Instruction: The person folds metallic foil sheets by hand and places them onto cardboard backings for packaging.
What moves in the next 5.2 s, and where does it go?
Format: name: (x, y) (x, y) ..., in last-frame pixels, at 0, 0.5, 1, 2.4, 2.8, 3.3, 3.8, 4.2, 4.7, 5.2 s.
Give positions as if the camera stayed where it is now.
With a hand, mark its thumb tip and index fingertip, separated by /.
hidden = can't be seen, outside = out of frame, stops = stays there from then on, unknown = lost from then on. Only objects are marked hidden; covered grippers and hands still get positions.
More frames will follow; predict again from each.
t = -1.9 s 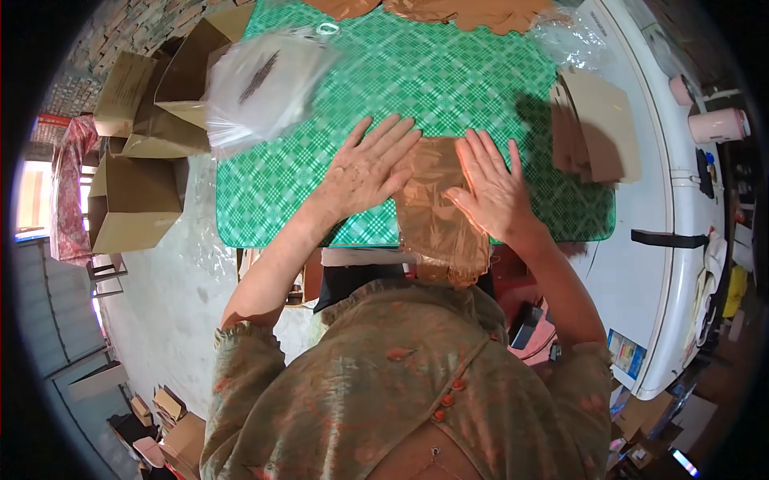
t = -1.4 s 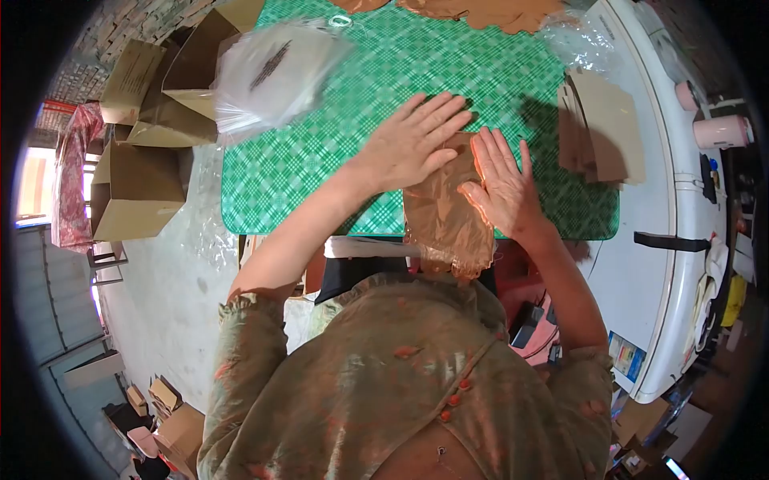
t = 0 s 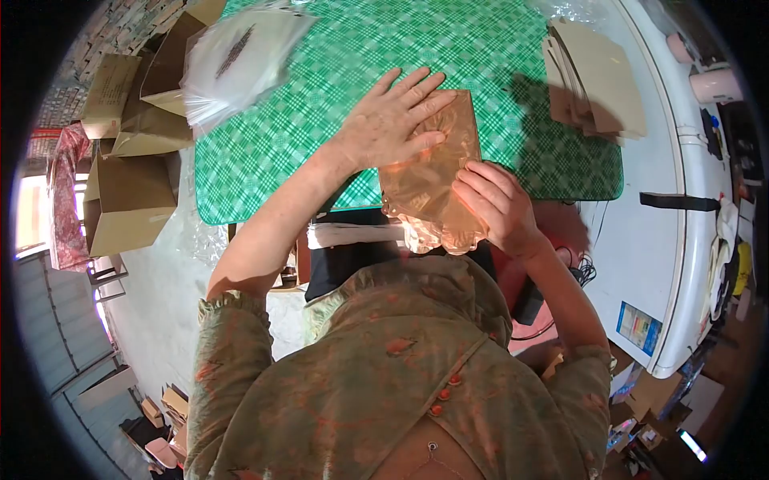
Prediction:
copper metallic foil sheet: (430, 170) (429, 171) (438, 148) (419, 155) (416, 136) (416, 135) (413, 131) stops
left hand: (440, 138)/(453, 90) (440, 138)/(453, 92) (441, 142)/(453, 89) (387, 207)/(390, 189) (385, 179)/(376, 178) (389, 162)/(376, 168) (389, 162)/(376, 169) (387, 163)/(376, 170) (387, 169)/(376, 173) (388, 163)/(375, 175)
right hand: (469, 202)/(457, 184) (465, 203)/(455, 189) (469, 175)/(471, 166) (467, 204)/(458, 186) (462, 175)/(468, 172) (460, 163)/(469, 164) (476, 167)/(481, 150) (473, 153)/(474, 144) (474, 144)/(484, 131) (469, 140)/(477, 129)

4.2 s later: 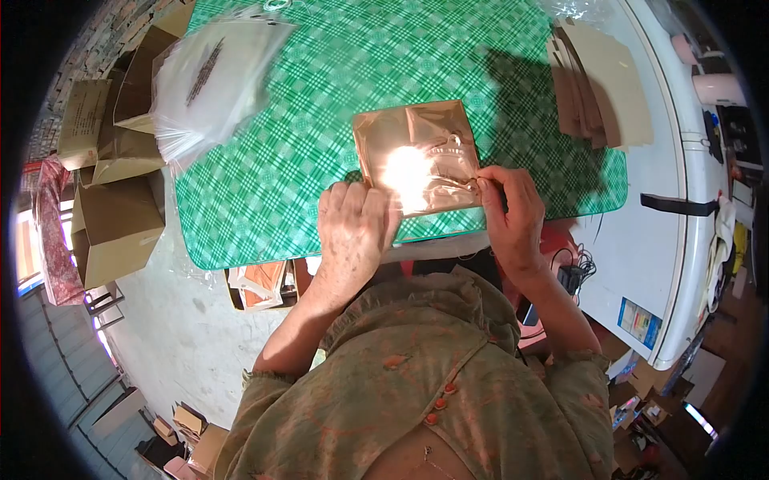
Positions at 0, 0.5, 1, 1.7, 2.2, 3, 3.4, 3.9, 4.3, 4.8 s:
left hand: (390, 196)/(379, 206) (390, 201)/(379, 209) (391, 195)/(378, 211) (392, 200)/(380, 213) (393, 199)/(381, 210) (390, 198)/(380, 212) (394, 198)/(382, 210) (394, 194)/(382, 204) (407, 221)/(396, 195) (445, 232)/(451, 157)
right hand: (483, 181)/(485, 172) (484, 170)/(493, 154) (478, 166)/(486, 151) (476, 161)/(478, 155) (470, 165)/(467, 157) (455, 182)/(458, 161) (458, 171)/(458, 163) (460, 167)/(464, 162) stops

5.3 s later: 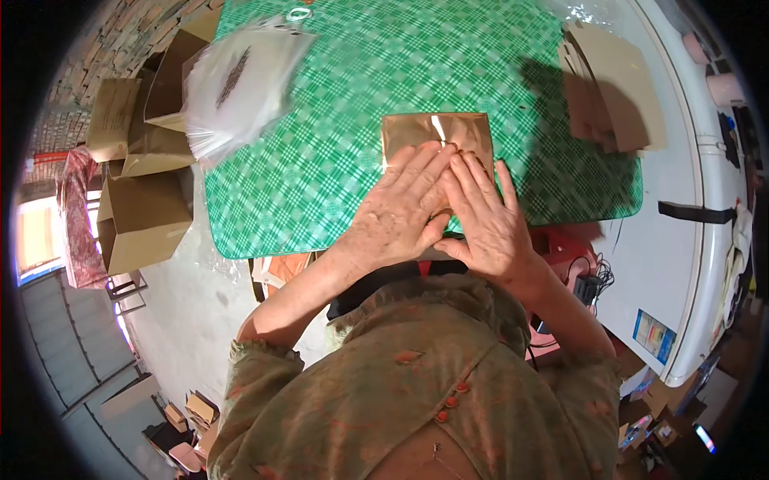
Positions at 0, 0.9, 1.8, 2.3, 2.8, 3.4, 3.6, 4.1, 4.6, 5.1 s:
left hand: (441, 217)/(456, 168) (436, 208)/(436, 152) (384, 169)/(394, 130) (391, 182)/(400, 139) (392, 156)/(406, 126) (419, 108)/(399, 107) (414, 112)/(406, 105) (434, 123)/(422, 100) (447, 166)/(434, 114) (447, 168)/(444, 119)
right hand: (436, 243)/(449, 171) (429, 238)/(450, 164) (422, 220)/(439, 147) (422, 216)/(436, 149) (419, 217)/(419, 161) (422, 216)/(417, 160) (420, 218)/(419, 160) (418, 216)/(422, 165) (448, 196)/(450, 144) (458, 175)/(471, 125)

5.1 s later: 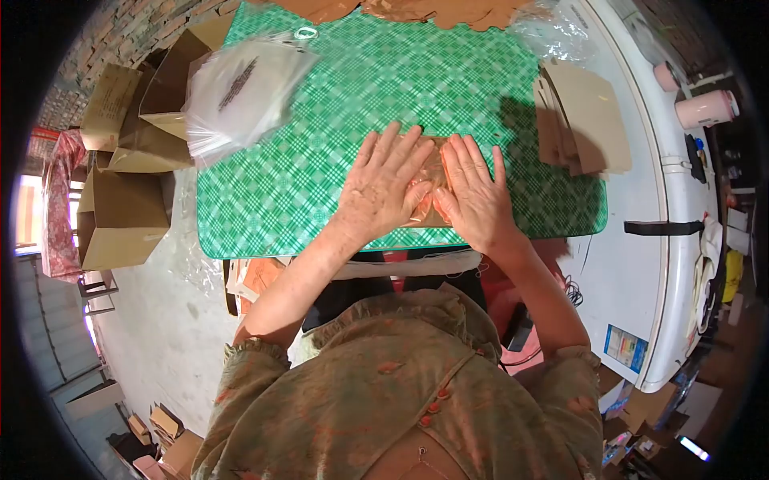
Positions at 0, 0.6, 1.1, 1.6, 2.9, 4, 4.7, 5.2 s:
copper metallic foil sheet: (429, 179) (435, 183) (424, 201) (424, 200) (426, 229) (430, 274) (444, 289) (436, 291)
left hand: (427, 185)/(427, 141) (425, 182)/(428, 142) (418, 199)/(421, 158) (423, 252)/(431, 192) (389, 267)/(427, 244) (393, 304)/(427, 280) (411, 328)/(433, 295) (401, 330)/(426, 295)
right hand: (436, 193)/(450, 148) (353, 479)/(280, 438) (438, 266)/(429, 229) (443, 242)/(432, 222) (553, 114)/(587, 85) (567, 109)/(576, 93) (574, 101)/(583, 101) (579, 69)/(577, 68)

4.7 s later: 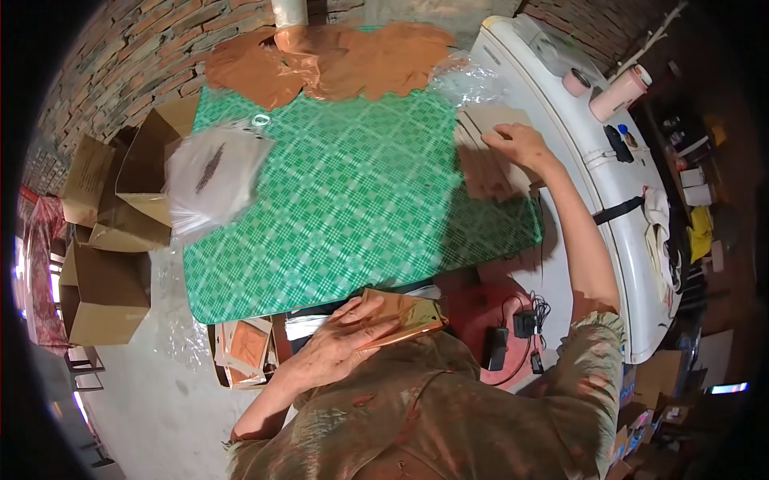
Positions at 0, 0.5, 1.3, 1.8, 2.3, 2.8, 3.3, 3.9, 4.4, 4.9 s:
copper metallic foil sheet: (401, 316) (395, 319) (377, 345) (374, 341) (339, 305) (328, 294) (356, 288) (372, 243) (376, 220) (367, 220)
beige cardboard backing with hang slot: (502, 144) (490, 155) (350, 206) (368, 215) (363, 210) stops
small white ribbon coil: (261, 120) (261, 120) (261, 120) (261, 120) (260, 119) (323, 136) (366, 218) hidden hidden hidden
left hand: (381, 352)/(394, 323) (373, 355)/(388, 323) (356, 363)/(374, 339) (345, 354)/(364, 334) (298, 319)/(317, 315) (277, 309)/(294, 305) (303, 289)/(315, 292) (348, 207)/(355, 214) (345, 184)/(355, 191) (341, 179)/(348, 186)
right hand: (486, 138)/(497, 134) (476, 114)/(475, 112) (391, 172)/(388, 155) (375, 176)/(351, 171) (276, 124)/(271, 117) (335, 134)/(338, 132) (397, 191)/(389, 181) (393, 191)/(391, 203) (408, 182)/(403, 193) (399, 188)/(406, 197)

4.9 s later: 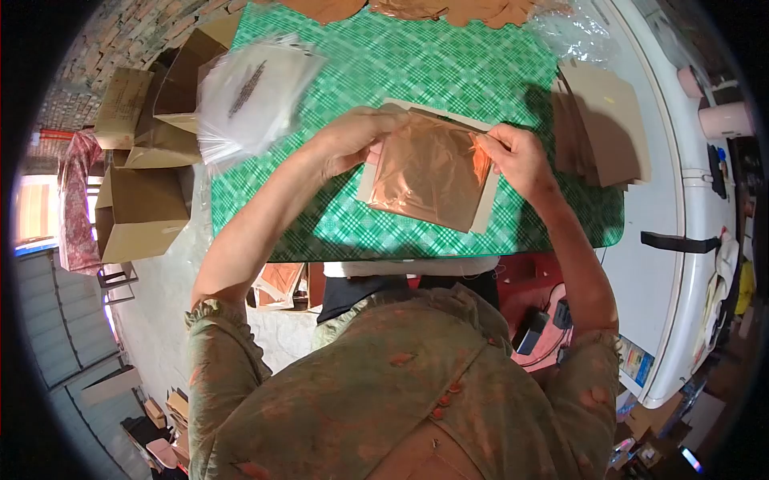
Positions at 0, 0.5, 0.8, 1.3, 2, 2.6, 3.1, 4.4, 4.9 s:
copper metallic foil sheet: (431, 170) (431, 168) (434, 168) (438, 168) (442, 169) (447, 171) (445, 173) (420, 206) (412, 207)
beige cardboard backing with hang slot: (431, 164) (431, 164) (431, 164) (431, 164) (430, 161) (436, 165) (440, 168) (423, 203) (420, 205)
left hand: (406, 115)/(414, 125) (389, 140)/(386, 108) (439, 208)/(447, 161) (461, 212)/(466, 151) (460, 209)/(466, 152) (439, 184)/(450, 135) (441, 161)/(445, 118) (425, 198)/(421, 153) (339, 198)/(334, 158)
right hand: (477, 139)/(483, 150) (478, 138)/(486, 145) (476, 137)/(486, 145) (476, 136)/(485, 142) (482, 134)/(492, 135) (445, 187)/(473, 136) (452, 182)/(473, 136) (402, 209)/(436, 151) (396, 209)/(417, 154)

